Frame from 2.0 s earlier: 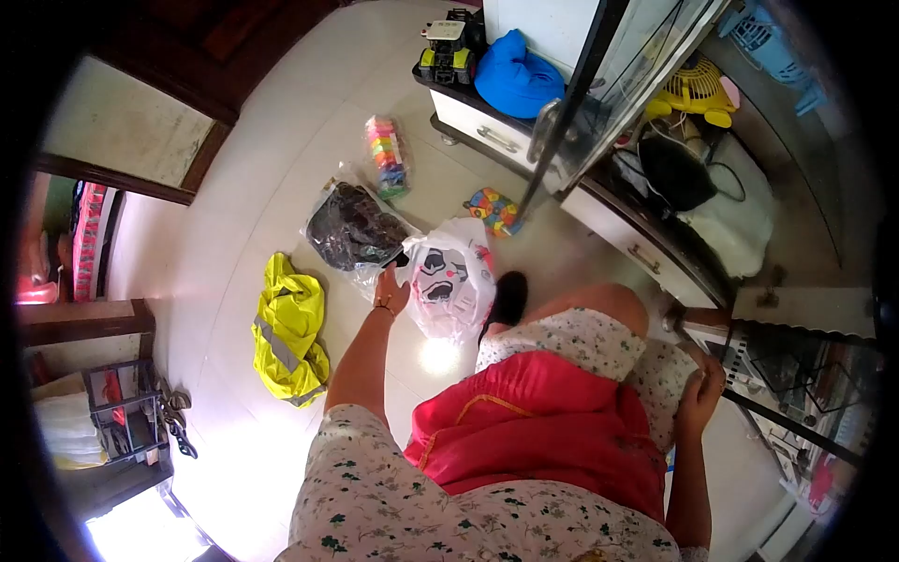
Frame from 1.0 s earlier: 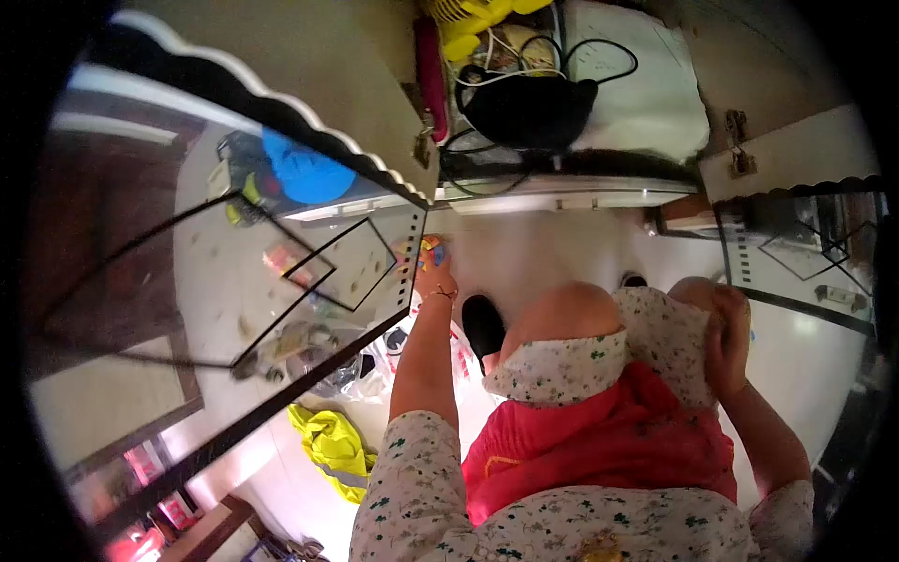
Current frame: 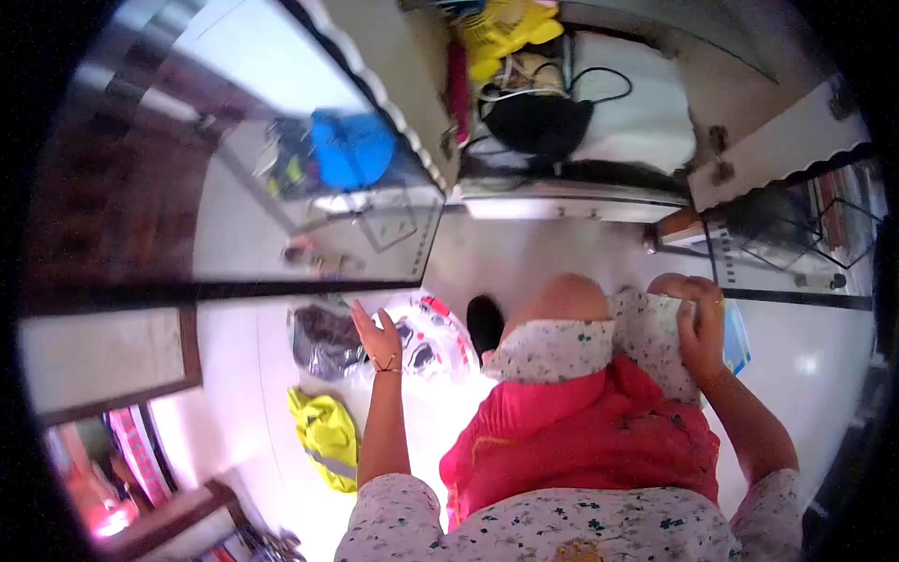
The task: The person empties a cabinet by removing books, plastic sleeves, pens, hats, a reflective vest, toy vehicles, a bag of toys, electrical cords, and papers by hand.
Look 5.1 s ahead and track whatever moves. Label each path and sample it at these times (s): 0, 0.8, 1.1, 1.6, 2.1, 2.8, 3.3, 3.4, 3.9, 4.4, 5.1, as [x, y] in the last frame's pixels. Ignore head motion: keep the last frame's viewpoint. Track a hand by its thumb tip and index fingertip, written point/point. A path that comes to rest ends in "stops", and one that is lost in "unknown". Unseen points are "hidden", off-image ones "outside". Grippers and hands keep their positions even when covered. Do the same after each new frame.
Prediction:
white printed plastic bag: [426, 341] [420, 340] [425, 338] [444, 295] stops
black face mask: [538, 124] [538, 124] [538, 124] [551, 121] [538, 81] [635, 302] [658, 309] [648, 316] [655, 314] [642, 314] [652, 233]
white drawer with metal handle: [573, 209] [573, 209] [573, 209] [573, 209] [573, 209] [573, 209] [573, 209] [573, 209] [567, 212] [580, 257] [576, 271]
left hand: [381, 310]/[356, 301] [407, 352]/[406, 342] [409, 338]/[406, 323] [571, 144]/[546, 122] [546, 75]/[538, 72] [650, 300]/[646, 262] [635, 281]/[640, 270] [615, 276]/[615, 267] [573, 247]/[573, 225] [592, 294]/[592, 278] [583, 309]/[578, 291]
right hand: [691, 305]/[692, 288] [692, 317]/[692, 300] [697, 320]/[699, 301] [688, 315]/[687, 300] [690, 319]/[692, 302] [662, 318]/[660, 299] [686, 305]/[675, 287] [662, 310]/[659, 288] [667, 307]/[667, 290] [658, 310]/[660, 287] [653, 247]/[665, 229]

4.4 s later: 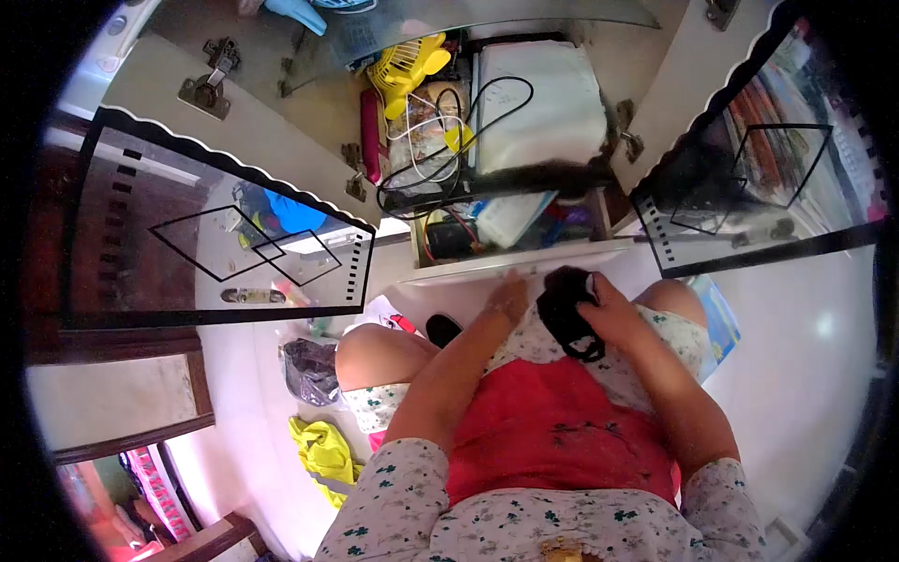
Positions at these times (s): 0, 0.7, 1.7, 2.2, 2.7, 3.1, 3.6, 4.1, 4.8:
black face mask: [570, 311] [574, 227] [565, 226] hidden hidden hidden hidden hidden hidden
white drawer with metal handle: [517, 264] [518, 279] [515, 267] [506, 228] [510, 219] stops
pink power strip with black cord: [371, 135] [371, 135] [371, 135] [371, 135] [371, 135] [371, 135] [371, 121] [398, 194] [438, 337]
white cord with yellow plug: [458, 138] [458, 138] [458, 138] [458, 138] [458, 138] [463, 140] [434, 126] [406, 130] [306, 57]
left hand: [531, 298]/[533, 283] [528, 314]/[524, 297] [531, 284]/[527, 275] [513, 241]/[512, 222] [519, 212]/[521, 192] [465, 170]/[445, 140] [429, 147]/[411, 122] [396, 168]/[383, 130] [299, 263]/[266, 217]
right hand: [584, 304]/[587, 281] [574, 241]/[590, 220] [638, 326]/[634, 306] [641, 323]/[636, 304] [643, 323]/[638, 307] [643, 324]/[643, 309] [650, 328]/[651, 316] [644, 338]/[647, 325] [644, 335]/[649, 324]

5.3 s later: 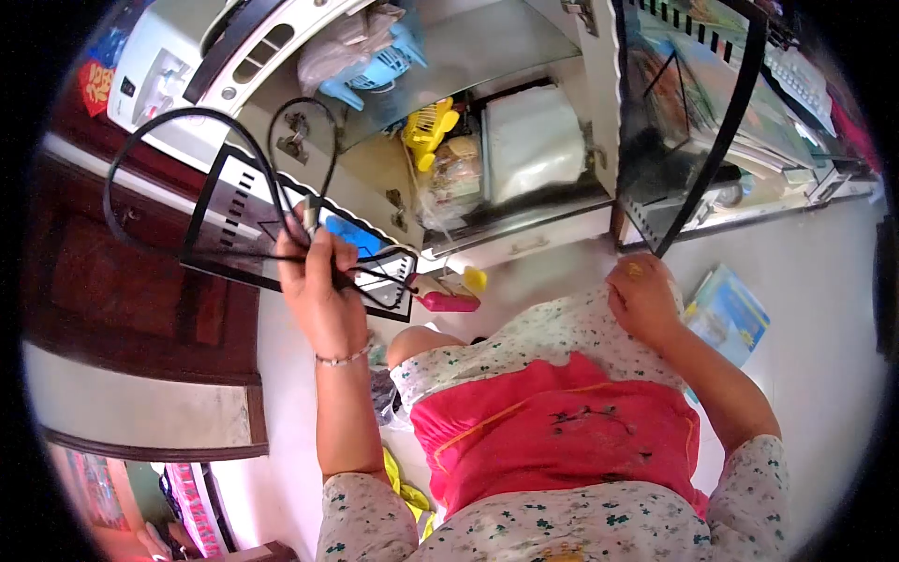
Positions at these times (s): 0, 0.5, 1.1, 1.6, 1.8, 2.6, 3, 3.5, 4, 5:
pink power strip with black cord: [448, 302] [431, 309] [427, 349] [388, 400] [371, 411] [362, 410] [297, 415] [288, 431] [304, 435] [342, 439]
white cord with yellow plug: [472, 278] [493, 241] [477, 244] [438, 280] [458, 275] [533, 118] [555, 163] [499, 211] hidden hidden
left hand: [320, 231]/[307, 210] [268, 241]/[264, 225] [253, 267]/[252, 230] [280, 334]/[288, 288] [288, 358]/[296, 295] [331, 350]/[321, 301] [217, 394]/[196, 345] [135, 452]/[136, 449] [147, 446]/[143, 430] [395, 431]/[385, 384]
right hand: [619, 296]/[617, 285] [615, 291]/[613, 282] [520, 303]/[512, 254] [458, 317]/[451, 294] [425, 359]/[409, 325] [550, 36]/[550, 61] [548, 111]/[555, 130] [470, 171]/[475, 160] [470, 399]/[434, 346] [411, 388]/[417, 384]

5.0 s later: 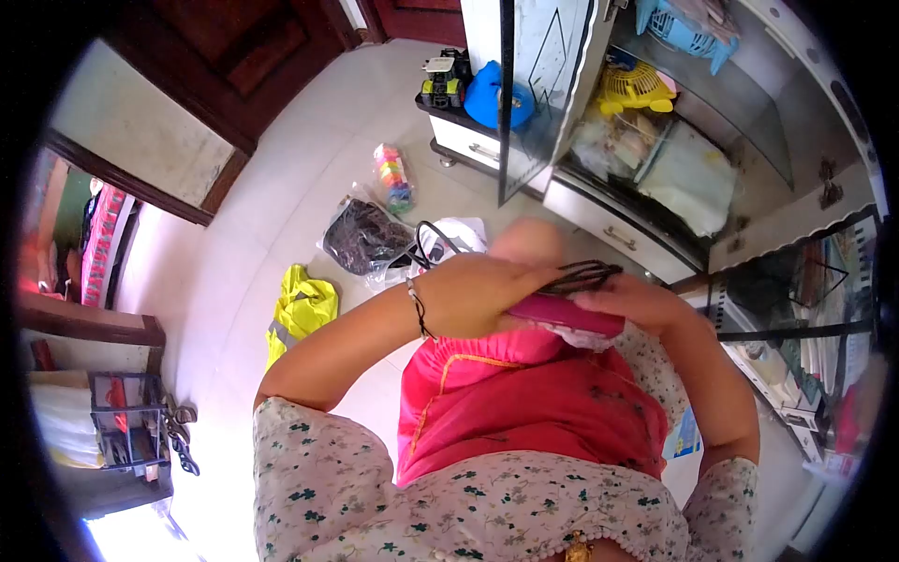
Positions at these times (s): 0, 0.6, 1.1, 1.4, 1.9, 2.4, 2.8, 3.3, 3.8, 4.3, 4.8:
pink power strip with black cord: [565, 315] [381, 320] [394, 335] [394, 335] hidden hidden hidden hidden hidden hidden hidden
white cord with yellow plug: hidden hidden hidden hidden [721, 156] [721, 156] [718, 158] [628, 89] [641, 123] [641, 123] hidden
white papers in clear plastic folder: [691, 176] [691, 176] [691, 176] [691, 176] [691, 176] [691, 176] [691, 176] [691, 176] [692, 183] [697, 178] [669, 214]
left hand: [526, 323]/[556, 270] [388, 320]/[379, 319] [376, 333]/[359, 326] [446, 268]/[445, 246] [576, 310]/[593, 295] [655, 207]/[661, 194] [660, 160]/[653, 138] [596, 82]/[603, 79] [670, 203]/[684, 171] [686, 157]/[687, 146] [622, 145]/[618, 145]
right hand: [581, 294]/[562, 288] [613, 307]/[612, 284] [556, 293]/[558, 275] [552, 308]/[548, 292] [656, 289]/[650, 285] [680, 266]/[675, 264] [696, 277]/[692, 276] [699, 278]/[690, 283] [692, 277]/[684, 278] [688, 280]/[686, 278] [696, 270]/[690, 271]

